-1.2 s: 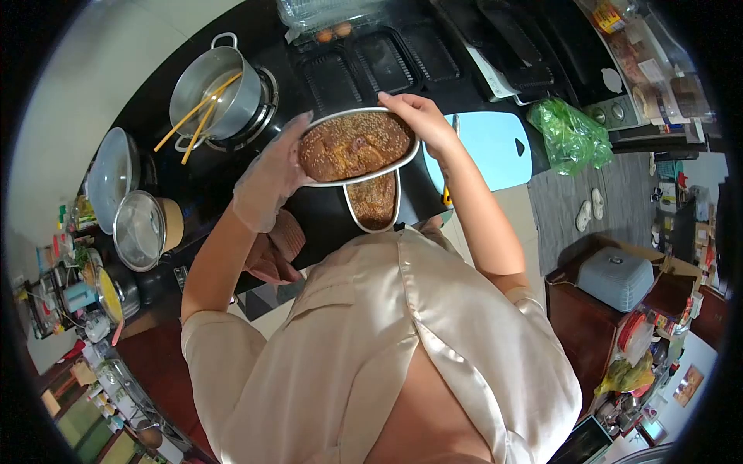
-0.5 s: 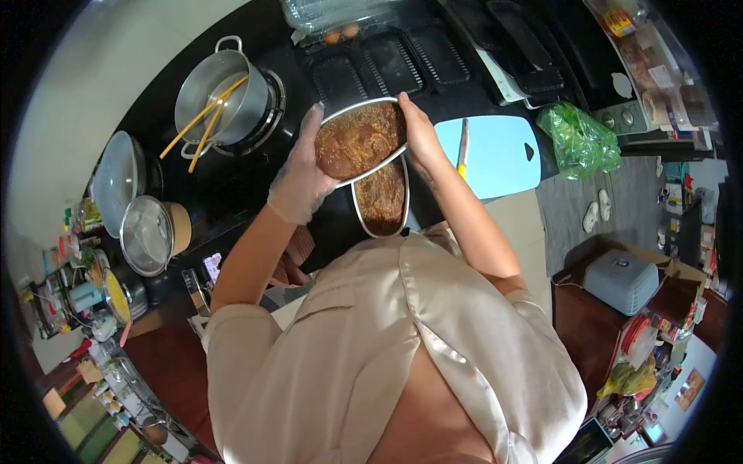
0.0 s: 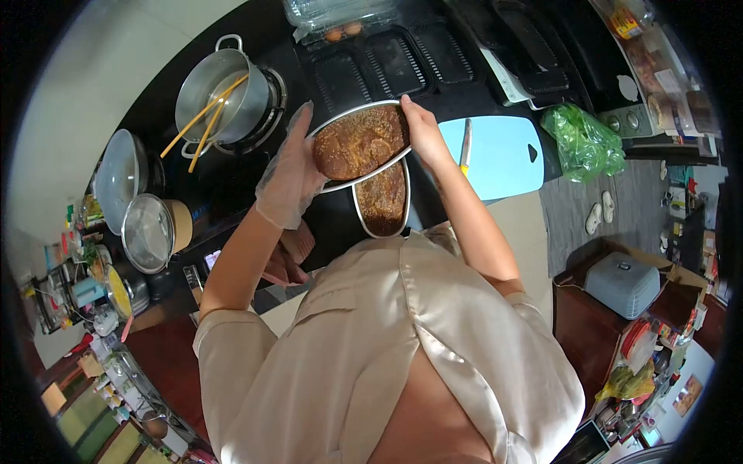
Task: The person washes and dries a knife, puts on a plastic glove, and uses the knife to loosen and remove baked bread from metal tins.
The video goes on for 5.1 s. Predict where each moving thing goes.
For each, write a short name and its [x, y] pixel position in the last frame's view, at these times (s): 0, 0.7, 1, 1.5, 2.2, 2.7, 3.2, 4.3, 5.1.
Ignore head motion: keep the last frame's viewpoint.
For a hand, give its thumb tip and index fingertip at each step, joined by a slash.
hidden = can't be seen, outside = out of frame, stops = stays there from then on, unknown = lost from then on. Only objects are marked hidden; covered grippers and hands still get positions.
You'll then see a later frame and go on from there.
oval metal baking tin: [359, 147] [359, 152] [361, 157] [356, 154] [356, 152] [356, 155] [351, 155] [322, 151] [333, 152]
sesame-topped bread loaf: [360, 143] [359, 148] [361, 153] [355, 151] [353, 150] [356, 152] [352, 154] [328, 160] [335, 151]
left hand: [306, 108]/[350, 127] [316, 114]/[353, 126] [318, 118]/[372, 132] [315, 121]/[361, 123] [331, 125]/[350, 120] [334, 152]/[332, 158] [386, 135]/[392, 123] [327, 111]/[322, 116] [316, 113]/[328, 123]
right hand: [405, 97]/[386, 108] [404, 102]/[387, 114] [405, 108]/[388, 117] [402, 107]/[383, 117] [400, 97]/[380, 110] [403, 94]/[384, 101] [395, 84]/[376, 100] [355, 172]/[354, 148] [374, 124]/[362, 131]

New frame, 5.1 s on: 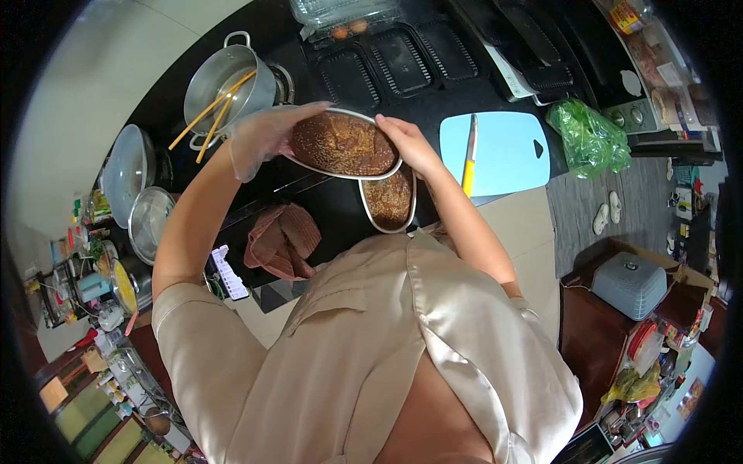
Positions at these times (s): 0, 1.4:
oval metal baking tin: [339, 145] [313, 138]
sesame-topped bread loaf: [341, 144] [261, 129]
left hand: [322, 106]/[334, 117] [270, 161]/[239, 144]
right hand: [379, 117]/[367, 124] [341, 90]/[338, 99]

